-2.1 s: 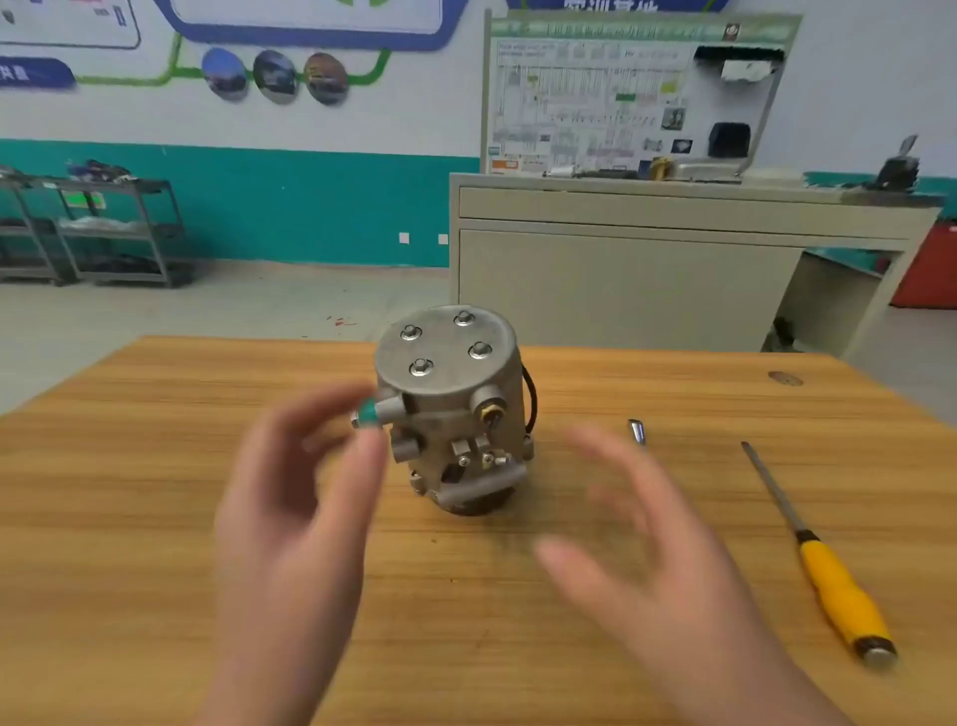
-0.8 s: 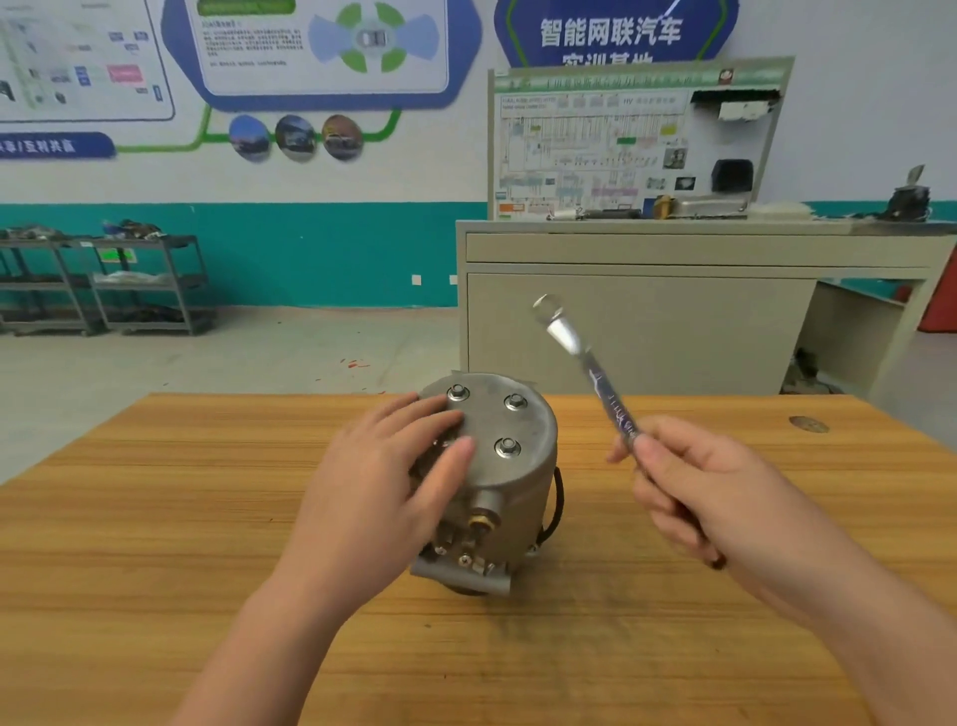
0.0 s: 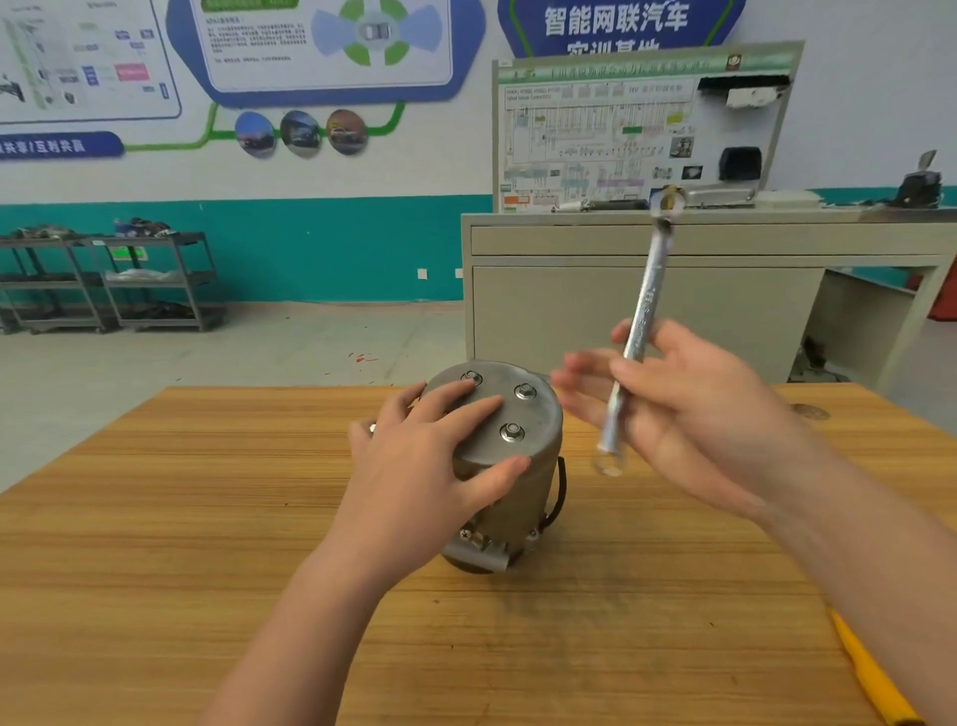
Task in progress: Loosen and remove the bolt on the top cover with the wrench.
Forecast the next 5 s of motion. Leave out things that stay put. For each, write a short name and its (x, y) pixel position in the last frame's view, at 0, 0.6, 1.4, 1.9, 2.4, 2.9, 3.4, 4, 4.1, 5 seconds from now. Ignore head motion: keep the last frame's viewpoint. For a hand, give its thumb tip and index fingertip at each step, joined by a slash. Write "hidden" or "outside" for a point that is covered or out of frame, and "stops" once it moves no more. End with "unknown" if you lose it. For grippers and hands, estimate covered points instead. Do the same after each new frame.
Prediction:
gray metal compressor: (490, 467) (489, 470) (487, 467) (480, 472) (504, 467) (504, 466) (518, 464) (491, 443) stops
silver offset ring wrench: (640, 329) (629, 380) (666, 425) (621, 387) (544, 351) (491, 333) (581, 316) (681, 396) (686, 411) (679, 455)
small steel bolt: (511, 433) (511, 433) (512, 428) (504, 428) (541, 417) (535, 420) stops
left hand: (526, 456)/(503, 386) (521, 427)/(513, 391) (544, 449)/(508, 381) (518, 466)/(453, 368) (547, 457)/(483, 342) (553, 458)/(481, 364) (570, 444)/(481, 363) (569, 453)/(445, 405) (568, 463)/(448, 419) (558, 463)/(467, 385)
right hand: (602, 362)/(599, 339) (563, 389)/(570, 357) (621, 394)/(622, 371) (609, 376)/(598, 374) (534, 328)/(549, 339) (460, 293)/(472, 322) (554, 278)/(554, 294) (712, 348)/(684, 360) (718, 359)/(686, 381) (721, 398)/(684, 423)

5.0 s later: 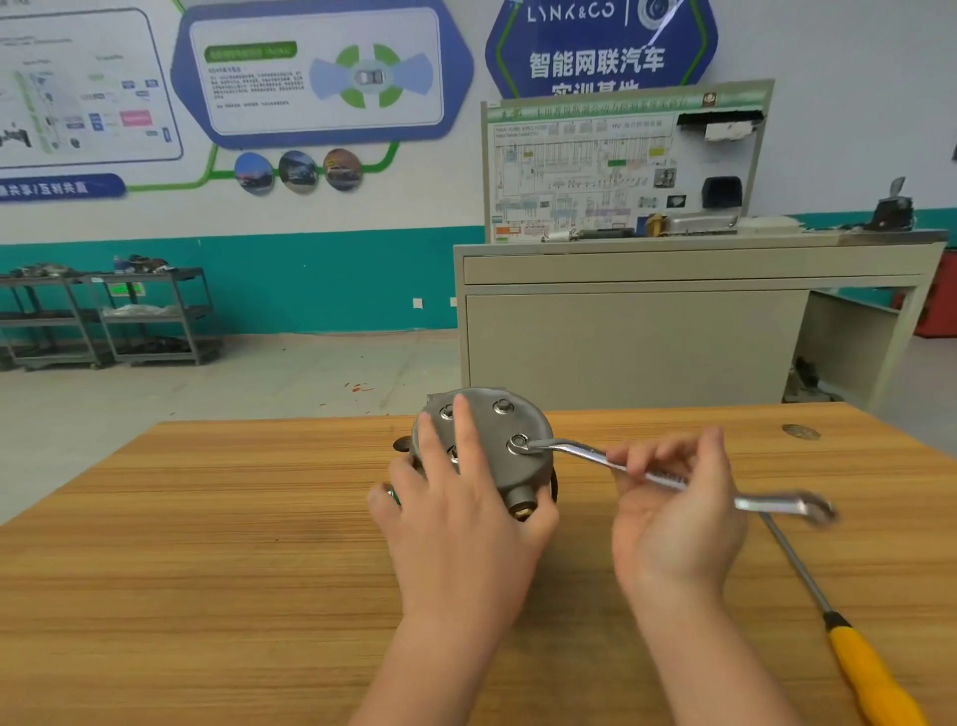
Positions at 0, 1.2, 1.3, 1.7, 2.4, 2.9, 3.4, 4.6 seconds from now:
gray metal compressor: (480, 476) (481, 469) (483, 470) (489, 483) (476, 481) (464, 504) (458, 494) (478, 488)
silver offset ring wrench: (664, 479) (613, 528) (575, 541) (663, 406) (642, 514) (623, 442) (637, 545) (637, 553)
small steel bolt: (519, 445) (524, 441) (523, 440) (520, 450) (516, 444) (494, 463) (493, 455) (494, 471)
left hand: (545, 490)/(454, 413) (554, 443)/(461, 444) (542, 447)/(458, 444) (537, 508)/(453, 411) (561, 489)/(429, 429) (515, 535)/(418, 417) (535, 553)/(368, 472) (510, 570)/(406, 486)
right hand: (701, 421)/(665, 447) (546, 447)/(559, 493) (527, 453)/(540, 506) (603, 379)/(636, 412) (563, 432)/(579, 486) (565, 418)/(601, 445) (554, 442)/(558, 499) (560, 444)/(569, 511)

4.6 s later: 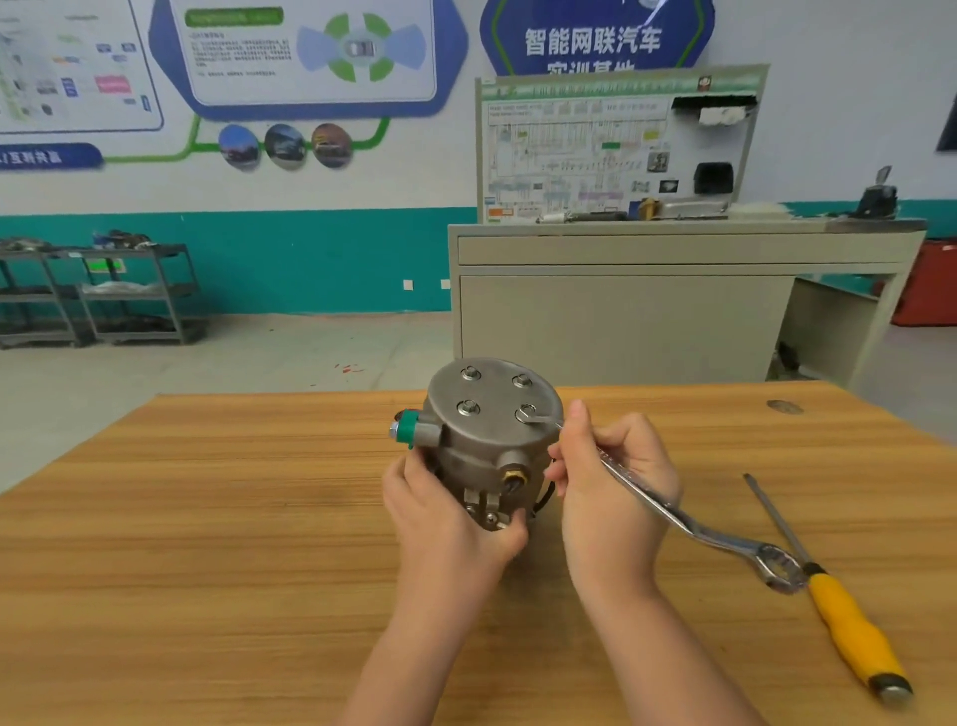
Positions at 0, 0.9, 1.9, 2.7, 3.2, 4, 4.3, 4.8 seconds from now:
gray metal compressor: (489, 449) (450, 482) (452, 481) (451, 471) (428, 485) (435, 497) (432, 491) (444, 474)
silver offset ring wrench: (648, 495) (677, 503) (711, 432) (635, 465) (548, 499) (594, 463) (637, 490) (571, 549)
small steel bolt: (525, 413) (500, 421) (500, 421) (500, 421) (488, 409) (439, 463) (447, 463) (484, 444)
left hand: (519, 525)/(419, 448) (500, 552)/(380, 451) (480, 544)/(348, 452) (502, 537)/(384, 449) (535, 553)/(352, 457) (462, 595)/(377, 433) (468, 572)/(356, 439) (483, 535)/(367, 475)
right hand: (576, 400)/(584, 460) (588, 405)/(595, 468) (654, 367)/(648, 422) (582, 382)/(569, 443) (511, 397)/(522, 453) (506, 431)/(550, 471) (540, 409)/(560, 465) (518, 438)/(505, 485)

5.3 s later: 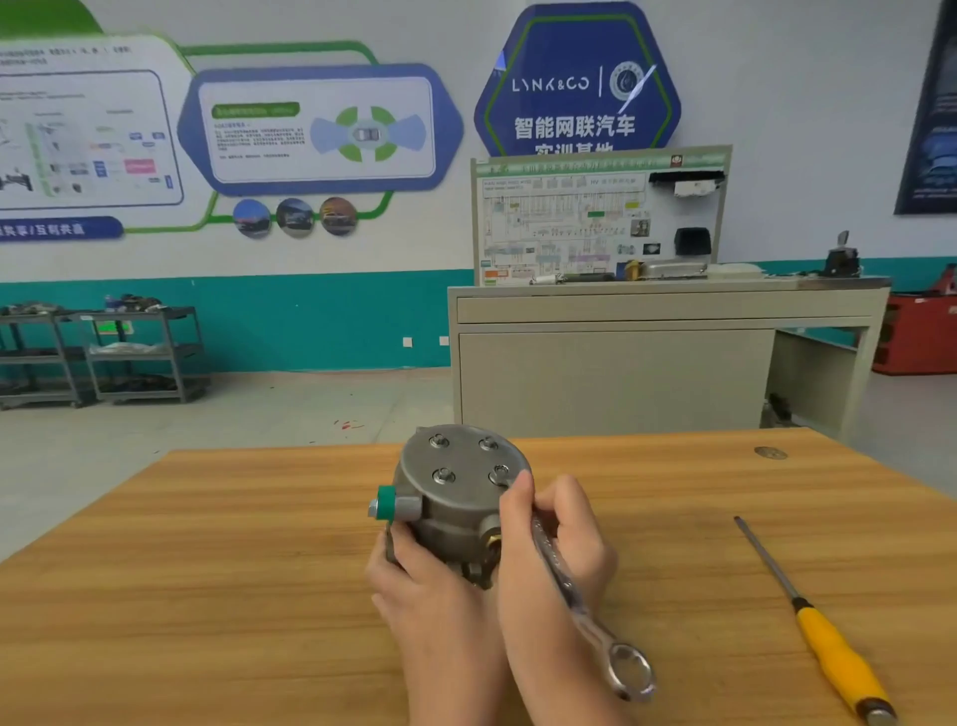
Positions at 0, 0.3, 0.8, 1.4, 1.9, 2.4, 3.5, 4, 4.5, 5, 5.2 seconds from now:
gray metal compressor: (462, 509) (460, 521) (461, 514) (464, 510) (466, 508) (480, 498) hidden hidden hidden (471, 501) (475, 497)
silver offset ring wrench: (556, 566) (611, 458) (617, 564) (623, 548) (635, 522) (629, 541) hidden hidden hidden (625, 525) (569, 554)
left hand: (499, 556)/(394, 510) (489, 578)/(389, 487) (509, 572)/(395, 502) (507, 572)/(392, 498) (516, 571)/(400, 503) (531, 553)/(418, 496) unknown
right hand: (517, 473)/(526, 527) (570, 419)/(593, 451) (548, 466)/(541, 515) (537, 469)/(551, 509) (543, 433)/(553, 486) (551, 452)/(562, 495) unknown

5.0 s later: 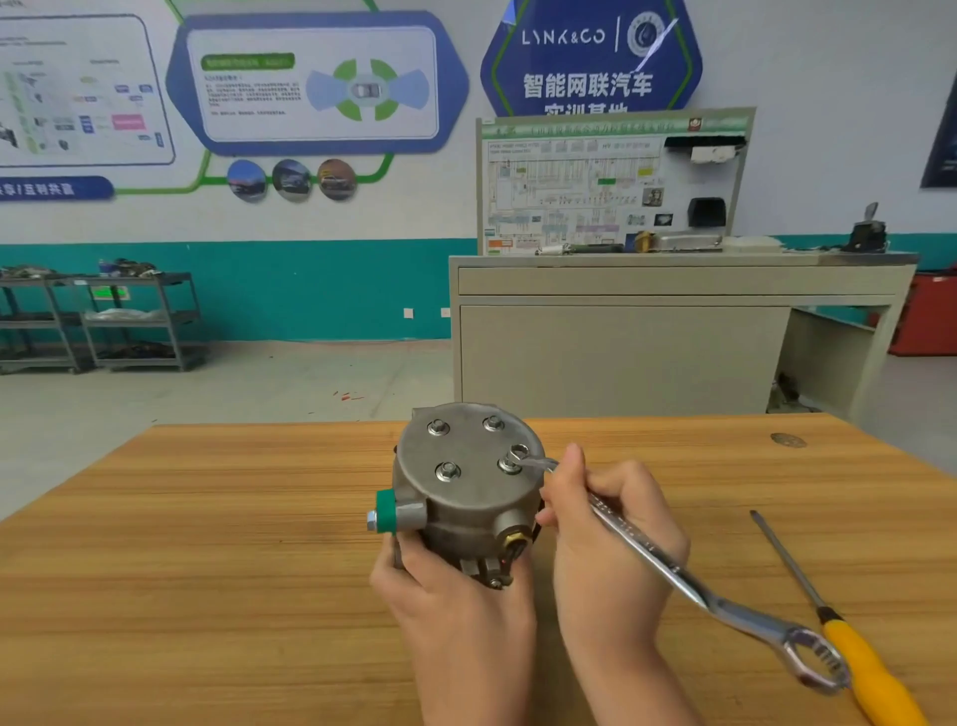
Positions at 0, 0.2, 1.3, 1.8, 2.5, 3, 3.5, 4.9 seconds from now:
gray metal compressor: (465, 497) (469, 493) (471, 519) (468, 505) (471, 502) (490, 496) (486, 508) (492, 499)
silver offset ring wrench: (649, 551) (578, 579) (369, 446) (623, 438) (643, 582) (473, 375) (658, 466) (441, 373)
small steel bolt: (510, 463) (514, 462) hidden (500, 469) (503, 467) (526, 444) (513, 465) (522, 447)
left hand: (535, 554)/(406, 521) (494, 537)/(407, 509) (507, 542)/(409, 477) (510, 570)/(396, 491) (513, 548)/(410, 490) (520, 542)/(425, 453) (504, 556)/(435, 456) (514, 539)/(415, 443)
right hand: (568, 446)/(567, 501) (543, 456)/(541, 517) (360, 448)/(377, 448) (597, 410)/(585, 459) (573, 506)/(546, 523) (452, 359)/(469, 388) (626, 423)/(581, 435) (424, 372)/(445, 377)

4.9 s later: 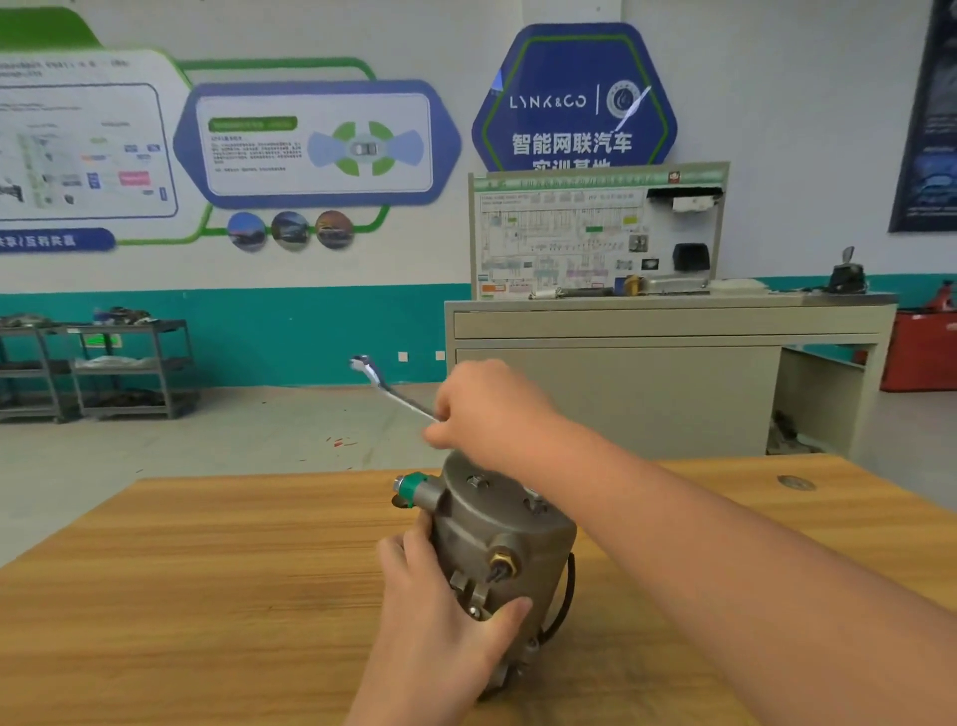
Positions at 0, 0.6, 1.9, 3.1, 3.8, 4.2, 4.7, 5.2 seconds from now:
gray metal compressor: (501, 557) (501, 555) (482, 561) (473, 573) (485, 569) (466, 575) (460, 565) (466, 575)
silver offset ring wrench: (446, 422) (597, 452) (494, 434) (540, 420) (595, 428) (648, 507) (681, 555) (679, 537)
small steel bolt: (534, 500) (540, 502) (512, 520) (256, 627) (234, 657) stops
left hand: (527, 603)/(419, 497) (529, 605)/(431, 508) (518, 659)/(396, 520) (265, 612)/(243, 648) (520, 592)/(419, 457) (459, 563)/(438, 494) (518, 568)/(465, 516) (535, 584)/(444, 459)
right hand: (429, 421)/(450, 426) (581, 430)/(575, 465) (463, 411)/(479, 444) (522, 399)/(515, 421) (568, 378)/(567, 426) (601, 457)/(625, 501) (612, 483)/(623, 557) (608, 474)/(633, 555)

